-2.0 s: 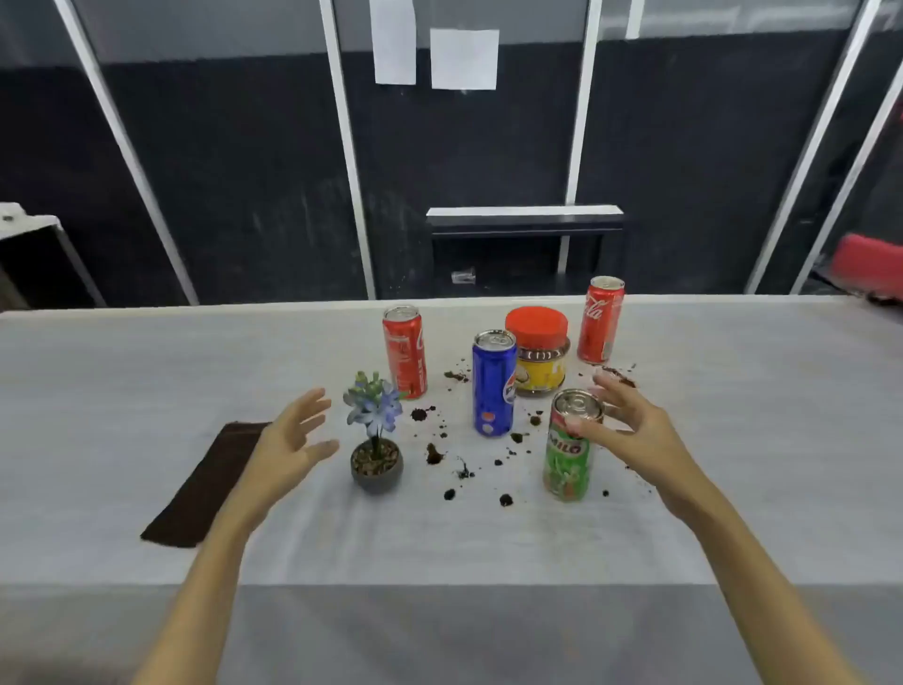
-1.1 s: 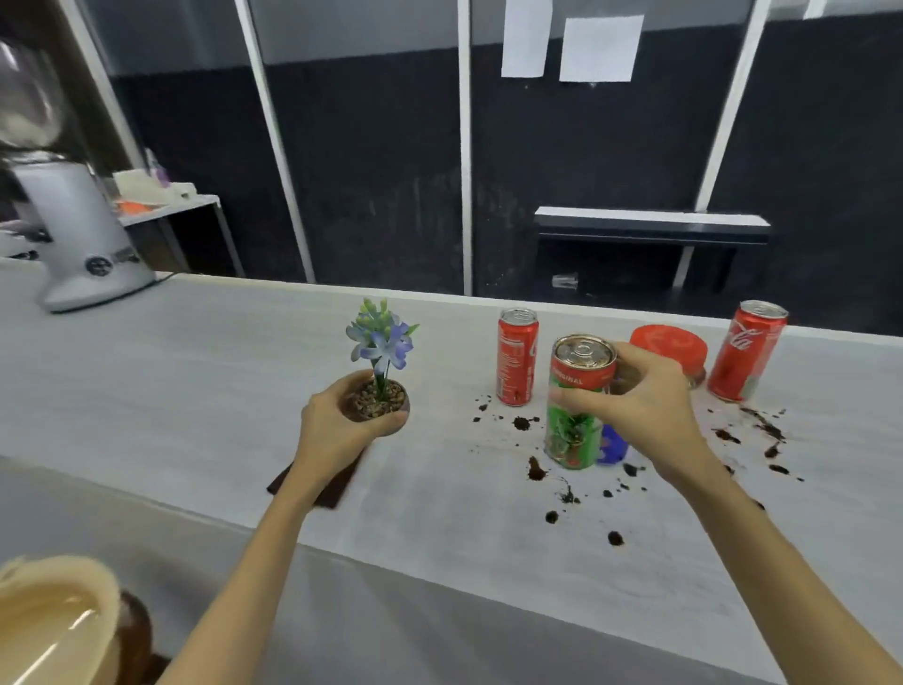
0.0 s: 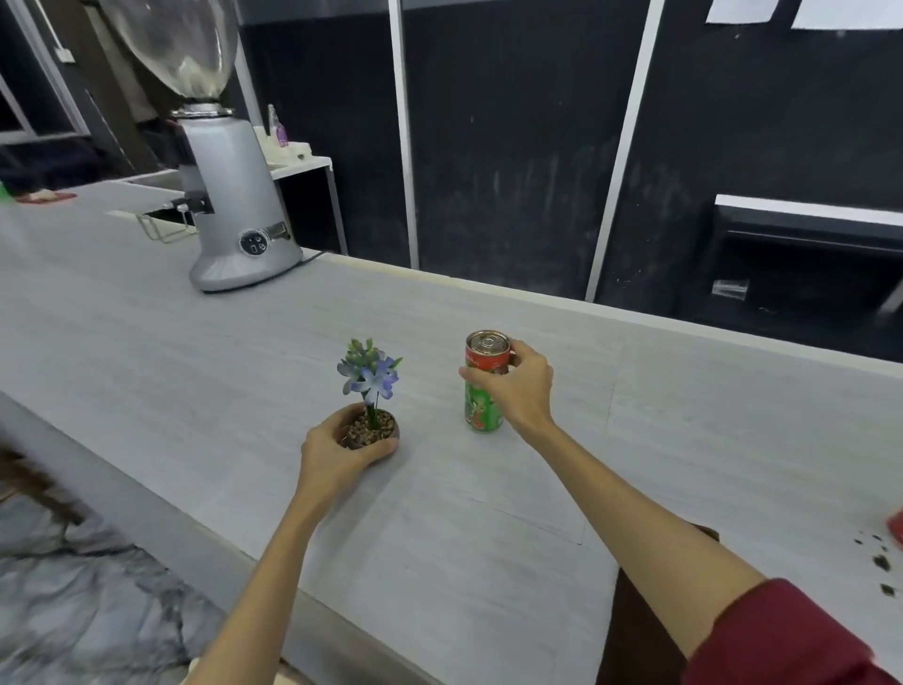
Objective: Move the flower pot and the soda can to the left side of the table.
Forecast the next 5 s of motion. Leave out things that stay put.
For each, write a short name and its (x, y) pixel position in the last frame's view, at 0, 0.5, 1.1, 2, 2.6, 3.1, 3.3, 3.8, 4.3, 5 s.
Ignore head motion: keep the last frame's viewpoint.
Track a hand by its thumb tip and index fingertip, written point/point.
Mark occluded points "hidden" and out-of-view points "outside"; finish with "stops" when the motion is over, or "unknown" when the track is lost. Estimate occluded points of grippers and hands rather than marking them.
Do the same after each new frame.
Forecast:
red Coca-Cola can: (896, 527) (896, 527) (896, 527) (639, 416) (302, 479) (288, 442) stops
blue Pepsi can: outside outside outside (876, 451) (463, 435) (462, 430) (463, 419) stops
left hand: (396, 443)/(371, 408) (417, 414)/(363, 362) outside (730, 431)/(669, 370) (341, 481)/(294, 445) (324, 439)/(273, 404) (326, 432)/(225, 383) (902, 474)/(862, 393) outside outside
right hand: (462, 368)/(487, 342) (524, 384)/(561, 340) outside (838, 439)/(882, 388) (430, 437)/(462, 378) (426, 430)/(464, 374) (432, 444)/(470, 378) outside outside outside

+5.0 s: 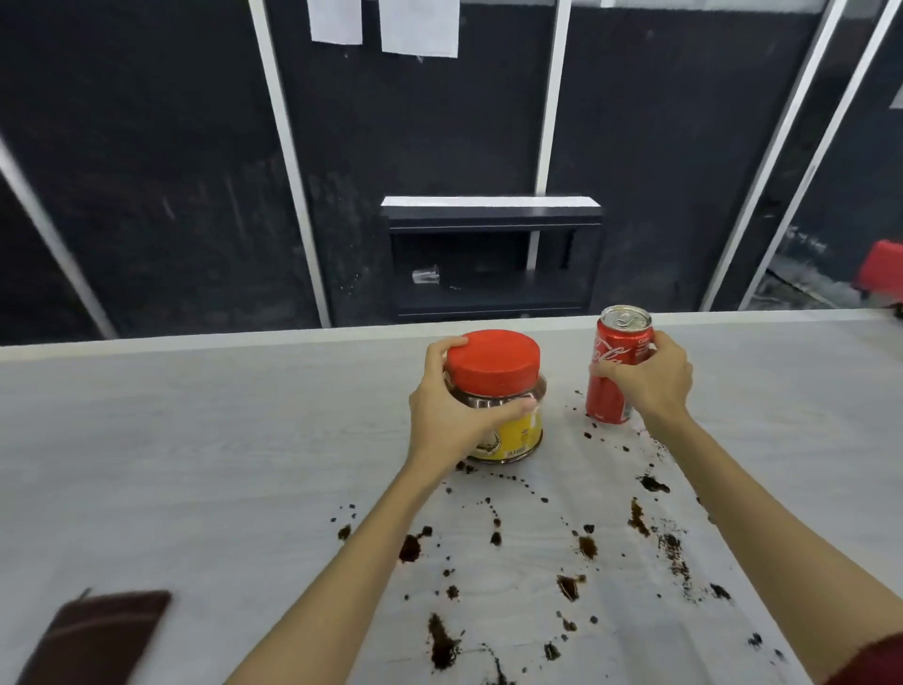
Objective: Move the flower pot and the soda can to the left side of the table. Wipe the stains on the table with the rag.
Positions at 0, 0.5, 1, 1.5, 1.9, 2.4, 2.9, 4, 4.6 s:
jar with red lid and yellow label: (495, 395) (52, 525) outside outside stops
red Coca-Cola can: (617, 364) (270, 368) (13, 445) (3, 454) stops
dark brown rag: (99, 638) (99, 638) (99, 638) (99, 638) outside outside (419, 552) (523, 524) (532, 601)
left hand: (532, 403)/(472, 332) (47, 564)/outside outside outside outside outside (218, 606)/(230, 541) (202, 610)/(241, 523) (221, 590)/(242, 525)
right hand: (592, 364)/(628, 339) (231, 377)/(281, 333) outside/(29, 400) outside/(55, 412) outside/(22, 667) outside (372, 561)/(409, 501) (492, 515)/(509, 476) (492, 595)/(491, 538)

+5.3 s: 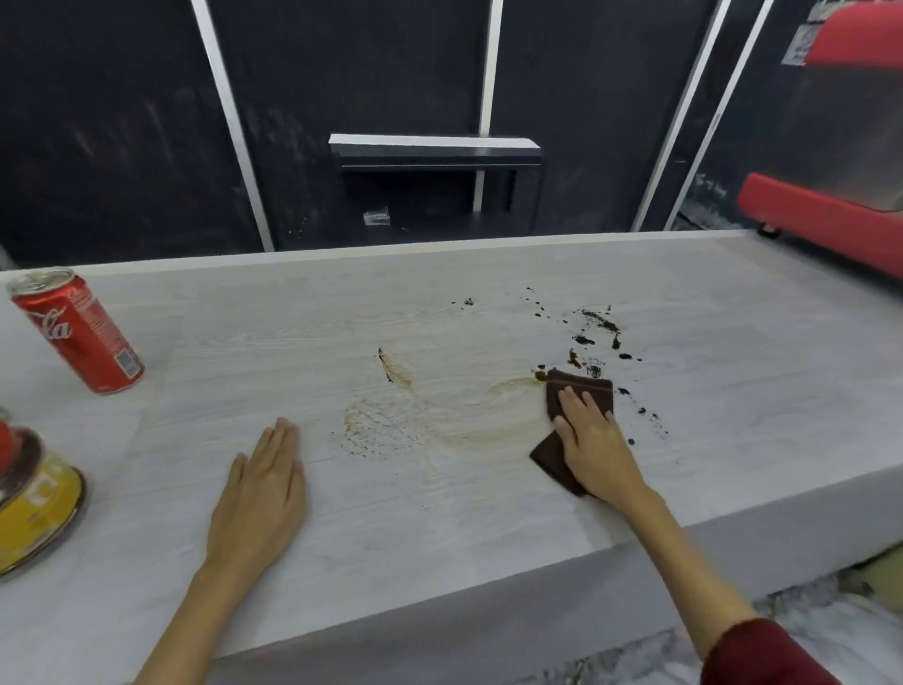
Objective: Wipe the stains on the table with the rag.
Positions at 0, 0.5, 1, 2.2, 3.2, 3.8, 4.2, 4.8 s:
dark brown rag: (571, 429) (610, 451) (619, 444) (542, 343) (527, 342) (586, 346) (584, 309) (573, 306)
left hand: (292, 462)/(286, 418) (320, 485)/(305, 442) (332, 488)/(320, 444) (306, 417)/(299, 384) (290, 404)/(284, 371) (295, 408)/(292, 375) (296, 406)/(295, 372) (304, 402)/(297, 373)
right hand: (560, 416)/(564, 387) (575, 442)/(551, 405) (578, 437)/(559, 404) (520, 342)/(513, 323) (508, 345)/(491, 326) (569, 343)/(566, 324) (569, 301)/(573, 289) (562, 301)/(560, 289)

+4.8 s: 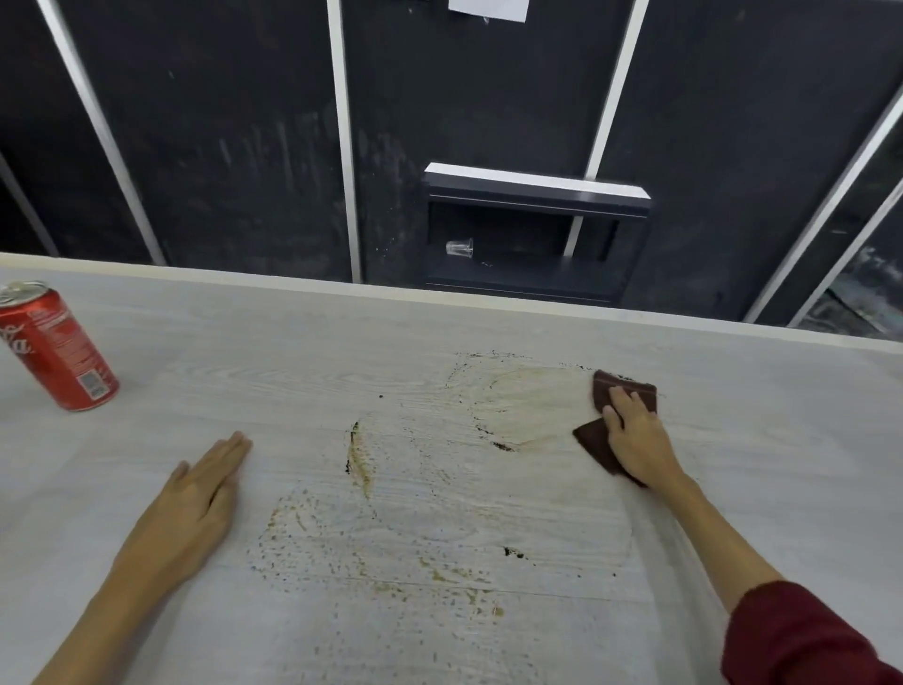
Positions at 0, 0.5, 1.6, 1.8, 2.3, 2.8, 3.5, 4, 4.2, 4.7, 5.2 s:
dark brown rag: (617, 425) (556, 376) (492, 515) (560, 506) (419, 640) (293, 438) (374, 616) (220, 496) (171, 531) (378, 640) (269, 674)
left hand: (231, 479)/(250, 434) (236, 475)/(251, 430) (228, 483)/(243, 437) (203, 518)/(227, 467) (110, 578)/(149, 515) (23, 586)/(84, 503) (45, 575)/(85, 510) outside/(34, 531) outside/(24, 536) outside/(39, 539) outside/(39, 539)
right hand: (608, 410)/(612, 391) (541, 359)/(540, 343) (475, 502)/(464, 460) (542, 485)/(541, 451) (393, 615)/(411, 547) (267, 427)/(269, 398) (353, 600)/(329, 560) (182, 501)/(166, 456) (156, 546)/(112, 532) (350, 645)/(344, 574) outside/(305, 566)

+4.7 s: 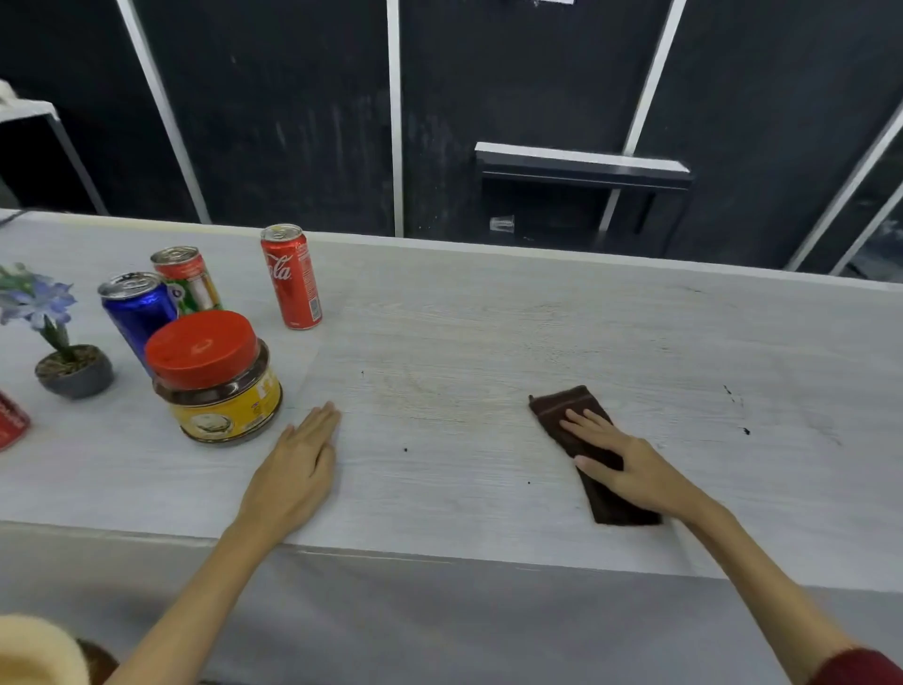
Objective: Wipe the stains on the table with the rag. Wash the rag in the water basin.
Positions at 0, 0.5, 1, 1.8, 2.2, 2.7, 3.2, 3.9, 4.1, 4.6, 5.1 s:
dark brown rag: (593, 455) (532, 468) (418, 408) (144, 584) outside outside outside outside outside outside outside
left hand: (328, 437)/(337, 399) (324, 439)/(337, 399) (304, 445)/(326, 406) (10, 611)/(58, 537) outside outside outside outside outside outside outside
right hand: (572, 459)/(557, 419) (490, 488)/(525, 416) (388, 405)/(422, 389) (134, 564)/(128, 549) outside outside outside outside outside outside outside

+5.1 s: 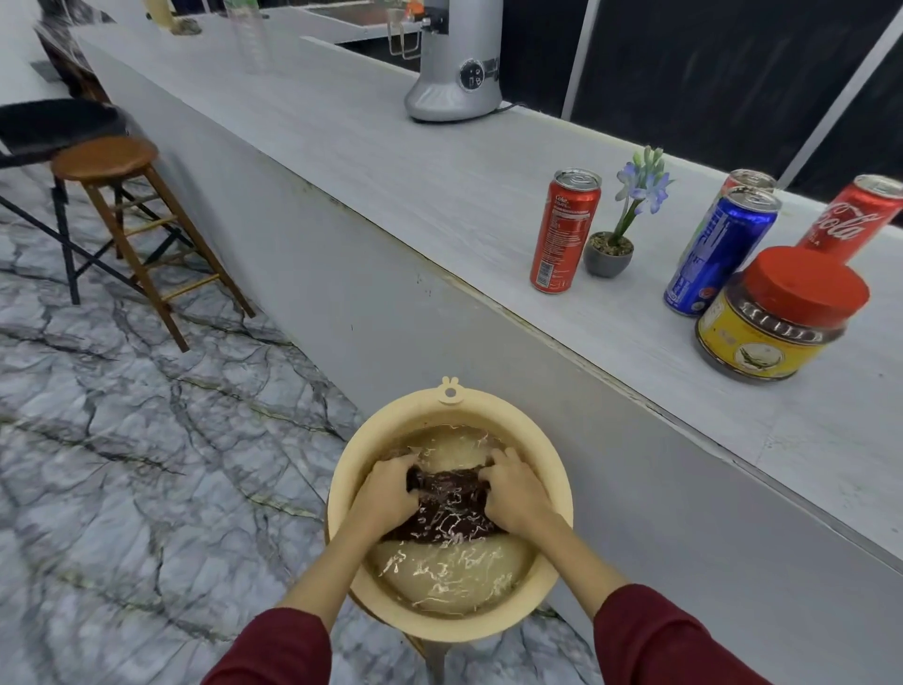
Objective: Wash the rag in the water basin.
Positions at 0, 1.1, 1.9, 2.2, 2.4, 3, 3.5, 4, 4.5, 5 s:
dark brown rag: (449, 504) (447, 501) (444, 508) (450, 490) (449, 498) (454, 501) (452, 494) (458, 483) (453, 483) (454, 468)
left hand: (422, 490)/(425, 472) (412, 507)/(431, 477) (439, 497)/(420, 472) (423, 483)/(403, 448) (422, 475)/(409, 463) (432, 501)/(411, 476) (424, 461)/(429, 455) (423, 469)/(428, 438) (402, 450)/(409, 429) (410, 444)/(416, 432)
right hand: (492, 486)/(480, 472) (481, 503)/(469, 492) (462, 475)/(477, 497) (482, 449)/(488, 435) (477, 465)/(498, 452) (478, 486)/(491, 468) (484, 474)/(494, 445) (493, 465)/(490, 458) (504, 453)/(510, 439) (496, 445)/(503, 442)

